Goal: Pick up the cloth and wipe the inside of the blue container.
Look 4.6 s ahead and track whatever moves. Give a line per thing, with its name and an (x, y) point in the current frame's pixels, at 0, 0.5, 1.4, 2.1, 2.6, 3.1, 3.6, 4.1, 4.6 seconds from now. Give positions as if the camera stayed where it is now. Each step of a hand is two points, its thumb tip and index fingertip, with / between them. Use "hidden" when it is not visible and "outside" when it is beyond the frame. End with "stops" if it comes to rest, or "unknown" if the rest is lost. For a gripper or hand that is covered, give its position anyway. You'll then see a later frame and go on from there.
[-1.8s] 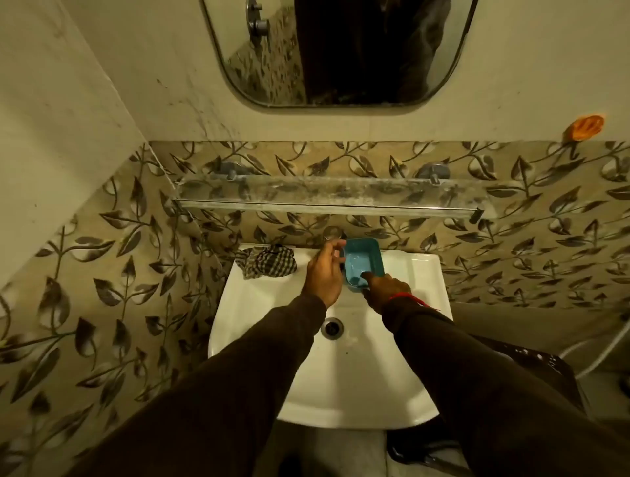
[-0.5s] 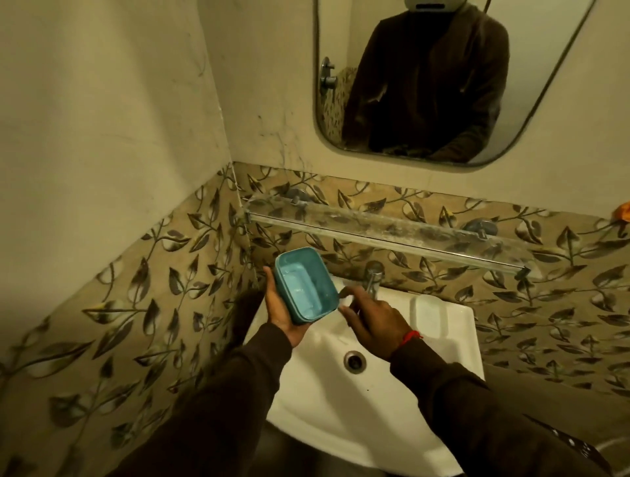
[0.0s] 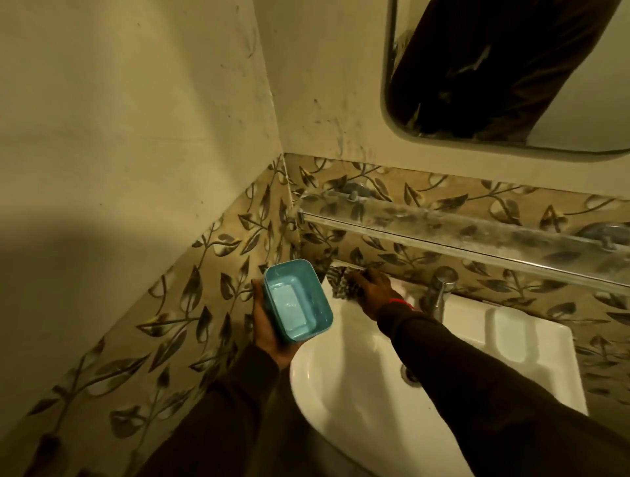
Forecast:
blue plastic container: (297, 300) (305, 299) (450, 301) (514, 329) (529, 326) (550, 319) (549, 306) (554, 312) (562, 314)
checkered cloth: (344, 282) (351, 286) (448, 317) (510, 298) (521, 292) (549, 290) (540, 339) (539, 348) (548, 291)
left hand: (267, 282)/(299, 279) (269, 279)/(302, 279) (419, 272)/(468, 287) (495, 280)/(549, 301) (491, 278)/(549, 305) (521, 269)/(581, 290) (502, 255)/(572, 288) (511, 265)/(570, 299) (529, 259)/(592, 285)
right hand: (358, 297)/(353, 272) (359, 284)/(356, 270) (437, 345)/(436, 317) (531, 301)/(532, 270) (548, 287)/(548, 265) (561, 287)/(562, 267) (564, 352)/(525, 329) (554, 371)/(525, 329) (559, 311)/(552, 265)

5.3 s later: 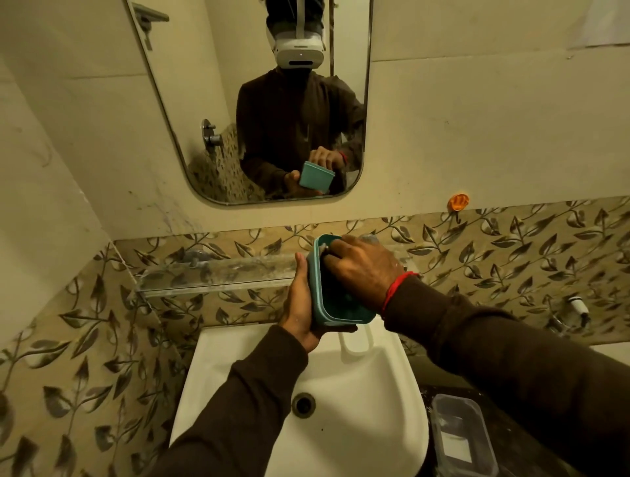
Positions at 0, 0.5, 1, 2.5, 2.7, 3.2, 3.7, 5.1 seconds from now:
blue plastic container: (338, 285) (331, 276) (330, 266) (337, 272) (333, 263) (340, 266) (329, 255) (331, 266)
checkered cloth: (329, 262) (333, 301) (328, 238) (325, 250) (332, 247) (346, 245) (334, 274) (323, 238)
left hand: (303, 255)/(337, 263) (296, 249)/(329, 258) (297, 239)/(332, 236) (304, 242)/(341, 244) (293, 234)/(329, 236) (308, 229)/(335, 241) (292, 222)/(319, 240) (298, 237)/(334, 237)
right hand: (335, 282)/(328, 256) (325, 305)/(319, 282) (331, 235)/(331, 216) (329, 249)/(325, 230) (340, 255)/(338, 230) (347, 272)/(338, 233) (323, 291)/(319, 269) (327, 237)/(325, 221)

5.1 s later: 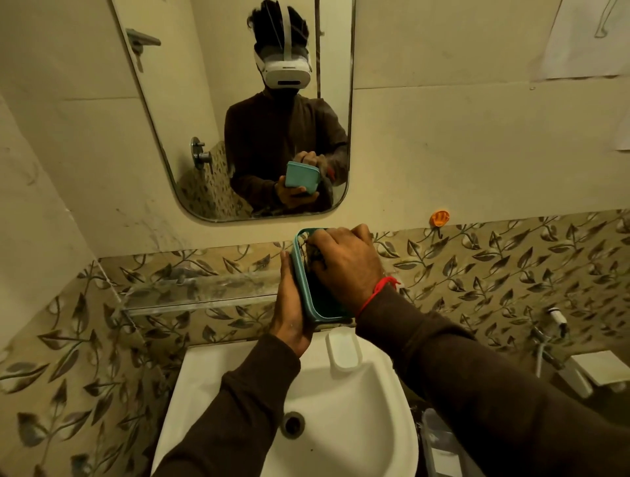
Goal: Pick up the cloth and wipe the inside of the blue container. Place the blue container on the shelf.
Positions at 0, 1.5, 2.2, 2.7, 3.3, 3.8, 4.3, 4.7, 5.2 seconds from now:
blue plastic container: (319, 281) (317, 274) (308, 275) (270, 270) (274, 272) (264, 285) (235, 258) (228, 268) (221, 273)
checkered cloth: (311, 254) (325, 255) (317, 305) (344, 271) (323, 306) (317, 310) (311, 316) (318, 325) (350, 356)
left hand: (286, 253)/(322, 252) (287, 233)/(308, 246) (271, 245)/(297, 258) (224, 264)/(259, 256) (240, 294)/(258, 274) (218, 291)/(253, 279) (196, 247)/(209, 252) (194, 255)/(203, 263) (195, 262)/(179, 264)
right hand: (314, 253)/(312, 237) (335, 284)/(325, 248) (323, 301)/(298, 298) (353, 262)/(329, 251) (322, 295)/(312, 247) (322, 301)/(303, 257) (318, 308)/(303, 276) (325, 316)/(311, 294) (359, 341)/(348, 345)

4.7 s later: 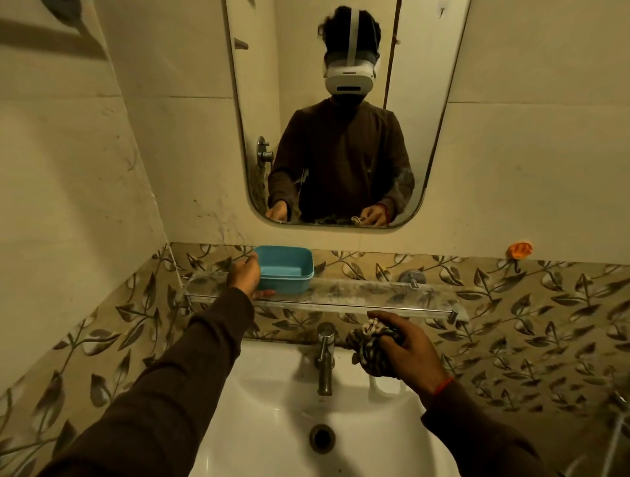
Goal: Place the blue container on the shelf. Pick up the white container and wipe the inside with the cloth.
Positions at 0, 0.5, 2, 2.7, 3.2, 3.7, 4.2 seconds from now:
checkered cloth: (374, 347) (401, 386) (385, 363) (381, 345) (392, 321) (379, 314) (376, 352)
small white container: (387, 385) (387, 385) (389, 353) (382, 363) (388, 352) (380, 342) (386, 323)
left hand: (256, 253)/(261, 261) (256, 260)/(240, 259) (363, 333)/(385, 336) (366, 333)/(391, 329) (373, 322)/(393, 316) (369, 311)/(389, 308) (362, 307)/(380, 294)
right hand: (382, 338)/(370, 313) (412, 371)/(401, 374) (386, 372)/(380, 341) (389, 338)/(382, 320) (392, 323)/(393, 306) (374, 334)/(385, 290) (379, 356)/(362, 333)

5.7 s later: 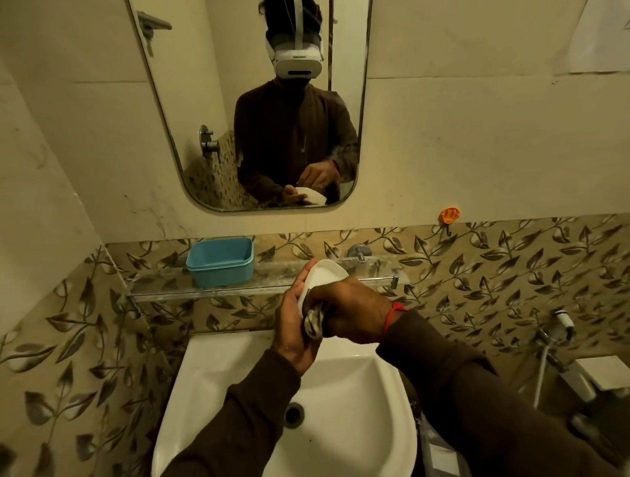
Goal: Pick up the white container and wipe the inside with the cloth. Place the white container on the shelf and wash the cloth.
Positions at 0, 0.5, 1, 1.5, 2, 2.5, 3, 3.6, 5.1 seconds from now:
checkered cloth: (316, 319) (331, 311) (334, 273) (329, 308) (352, 307) (345, 286) (344, 287) (346, 317) (230, 340)
small white container: (322, 288) (333, 284) (326, 282) (315, 278) (294, 277) (308, 258) (309, 265) stops
left hand: (301, 280)/(314, 259) (313, 277)/(332, 256) (312, 264)/(324, 243) (300, 271)/(309, 248) (278, 267)/(266, 253) (295, 270)/(275, 249) (301, 257)/(289, 256) (316, 297)/(323, 296) (216, 334)/(217, 338)
right hand: (323, 322)/(305, 306) (330, 311)/(317, 304) (340, 274)/(337, 252) (321, 302)/(316, 288) (332, 274)/(330, 271) (336, 284)/(329, 273) (334, 277)/(327, 262) (345, 284)/(341, 294) (233, 336)/(243, 322)

